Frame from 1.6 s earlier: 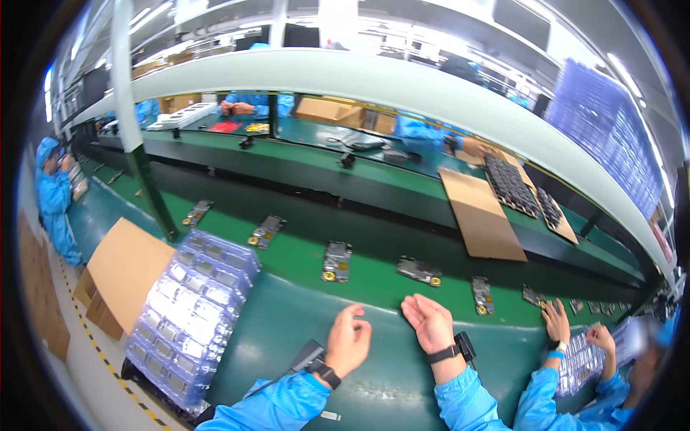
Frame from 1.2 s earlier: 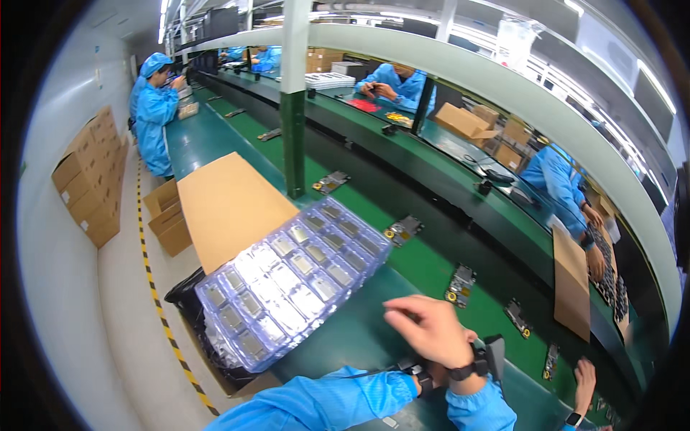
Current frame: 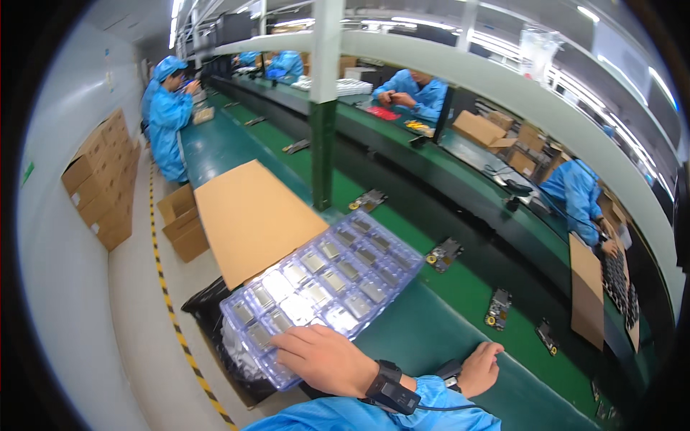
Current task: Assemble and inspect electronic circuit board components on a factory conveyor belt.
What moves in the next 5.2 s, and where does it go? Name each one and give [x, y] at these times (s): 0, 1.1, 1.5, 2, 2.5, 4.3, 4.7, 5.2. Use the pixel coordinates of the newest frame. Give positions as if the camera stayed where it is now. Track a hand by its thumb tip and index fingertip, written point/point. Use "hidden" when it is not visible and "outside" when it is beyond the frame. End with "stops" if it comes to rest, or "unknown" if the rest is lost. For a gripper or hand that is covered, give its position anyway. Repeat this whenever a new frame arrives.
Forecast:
circuit board with yellow ring: [444, 253] [465, 265] [471, 270] [534, 392] [527, 412] [515, 416] [517, 414] [507, 423]
small metal shield cover: hidden [504, 406] [507, 400] [525, 404] [501, 418] [491, 426] [494, 422] [486, 425]
left hand: [493, 364]/[501, 348] [436, 272]/[430, 251] [445, 269]/[444, 256] [488, 375]/[491, 365] [490, 412]/[498, 405] [487, 422]/[492, 412] [485, 419]/[490, 410] [485, 415]/[485, 412]
right hand: [292, 366]/[290, 362] [506, 412]/[506, 407] [509, 409]/[511, 403] [522, 416]/[531, 410] outside/[505, 425] outside/[500, 429] [495, 430]/[508, 422] [491, 430]/[496, 421]

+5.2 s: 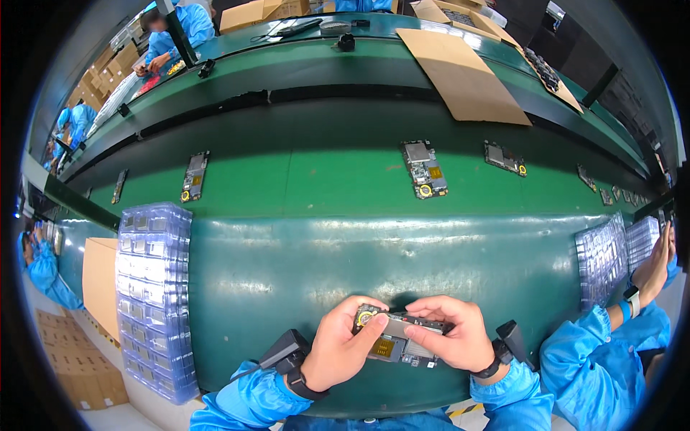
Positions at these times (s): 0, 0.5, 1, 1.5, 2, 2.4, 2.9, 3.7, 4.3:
circuit board with yellow ring: [399, 337] [394, 340] [393, 342] [395, 338] [398, 338] [396, 339] [396, 334] [416, 166] [416, 166]
left hand: [384, 317]/[385, 309] [386, 322]/[386, 314] [385, 336]/[393, 308] [384, 337]/[392, 305] [378, 336]/[394, 310] [377, 336]/[393, 309] [380, 333]/[391, 308] [329, 255]/[323, 230] [355, 224]/[356, 206]
right hand: [410, 331]/[410, 314] [407, 337]/[401, 330] [399, 344]/[388, 320] [402, 344]/[394, 316] [406, 346]/[399, 316] [404, 345]/[397, 316] [404, 340]/[395, 313] [354, 230]/[347, 210] [289, 233]/[284, 208]

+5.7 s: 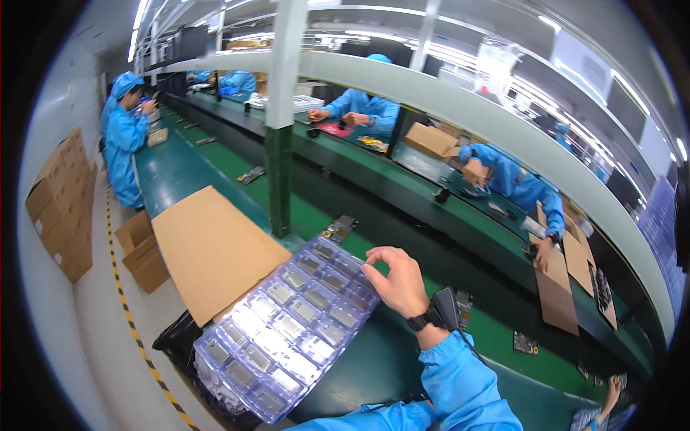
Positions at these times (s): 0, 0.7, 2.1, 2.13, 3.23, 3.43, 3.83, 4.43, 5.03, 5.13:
circuit board with yellow ring: [463, 308] [463, 308] [501, 405] [501, 404] [508, 403] stops
small metal shield cover: hidden [496, 390] [487, 408] [486, 409] [478, 419] stops
left hand: [472, 367]/[473, 364] [467, 354]/[467, 345] [467, 410]/[470, 395] [467, 411]/[470, 395] [462, 426]/[481, 407] [462, 427]/[482, 408] [464, 427]/[483, 409] [472, 418]/[477, 410] stops
right hand: [370, 269]/[375, 265] [504, 392]/[505, 386] [489, 416]/[494, 408] [488, 417]/[493, 409] outside/[487, 423] outside/[486, 423] outside/[487, 423] outside/[485, 421] [478, 430]/[487, 420] [481, 426]/[491, 416]

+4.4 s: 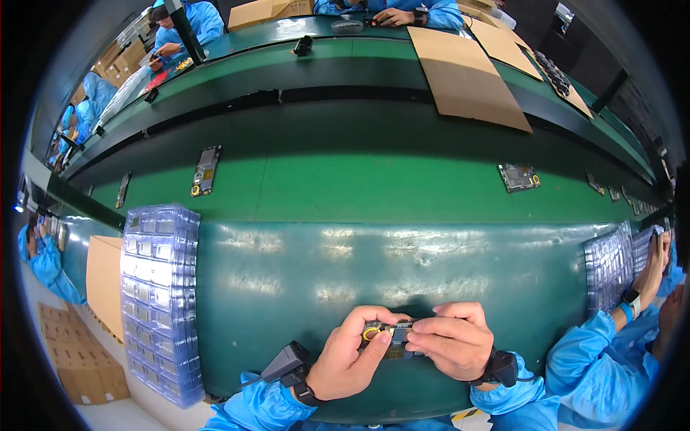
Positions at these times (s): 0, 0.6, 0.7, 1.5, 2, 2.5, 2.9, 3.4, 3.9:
circuit board with yellow ring: [395, 338] [392, 340] [392, 340] [394, 334] [394, 332] [387, 329] [394, 331] [432, 291] [289, 165]
left hand: [387, 336]/[391, 318] [388, 337]/[390, 322] [389, 337]/[388, 322] [391, 336]/[390, 320] [390, 337]/[385, 310] [382, 323]/[383, 307] [388, 325]/[382, 297] [376, 280]/[363, 256] [370, 252]/[385, 244]
right hand: [412, 348]/[410, 337] [412, 346]/[411, 336] [413, 341]/[413, 329] [412, 336]/[410, 319] [407, 336]/[401, 316] [402, 333]/[393, 313] [404, 332]/[401, 323] [438, 294]/[434, 298] [267, 169]/[262, 171]

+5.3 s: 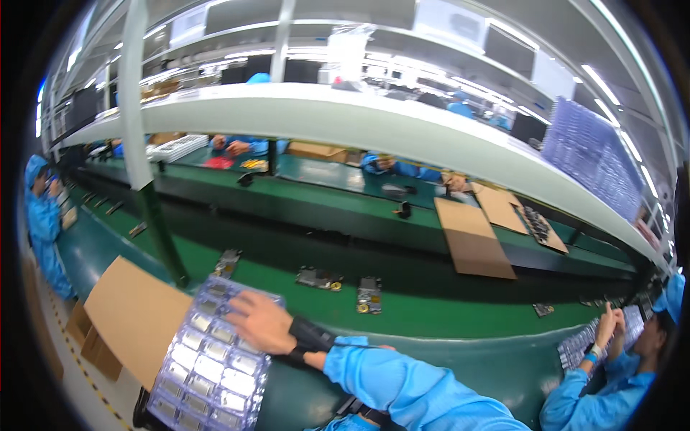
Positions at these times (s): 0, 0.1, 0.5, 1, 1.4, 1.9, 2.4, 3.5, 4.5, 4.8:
small metal shield cover: hidden hidden hidden hidden hidden [414, 296] [422, 311] [411, 322] [401, 333] [406, 333]
left hand: [351, 356]/[365, 348] [348, 356]/[361, 347] [320, 342]/[332, 334] [291, 336]/[301, 328] [293, 334]/[299, 323] [433, 365]/[419, 342] [383, 352]/[370, 338] [411, 323]/[412, 317] [403, 330]/[405, 320] [407, 327]/[413, 321]
right hand: [238, 335]/[229, 319] [238, 337]/[229, 320] [220, 319]/[219, 317] [195, 313]/[194, 310] [213, 307]/[211, 300] [417, 299]/[411, 290] [433, 314]/[426, 308] [416, 330]/[411, 324] [408, 342]/[405, 332] [409, 344]/[406, 332]

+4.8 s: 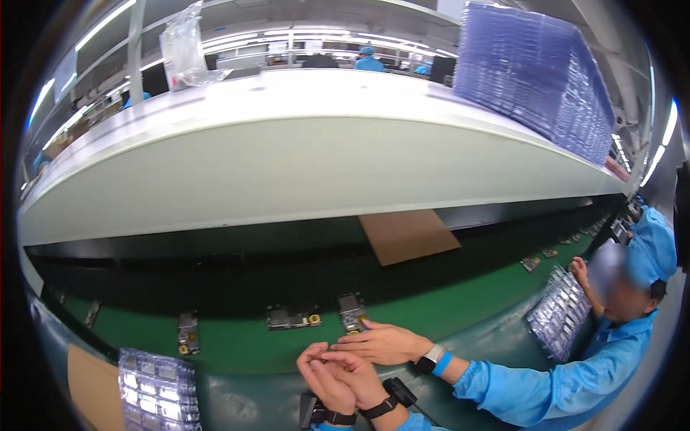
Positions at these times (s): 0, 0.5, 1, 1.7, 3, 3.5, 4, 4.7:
circuit board with yellow ring: [188, 333] [188, 333] [188, 333] [188, 333] [188, 333] [234, 335] [246, 337] [334, 364]
small metal shield cover: [320, 359] [311, 361] hidden hidden [321, 351] [317, 353] [312, 353] [353, 359]
left hand: [310, 363]/[318, 350] [311, 363]/[316, 351] [303, 357]/[311, 352] [328, 348]/[330, 345] [318, 348]/[317, 344] [244, 355]/[220, 342] [231, 342]/[218, 331] [301, 354]/[313, 336]
right hand: [327, 371]/[320, 358] [324, 369]/[318, 358] [319, 372]/[313, 362] [335, 362]/[329, 357] [334, 358]/[324, 356] [328, 362]/[320, 355] [325, 360]/[316, 353] [359, 373]/[361, 362]

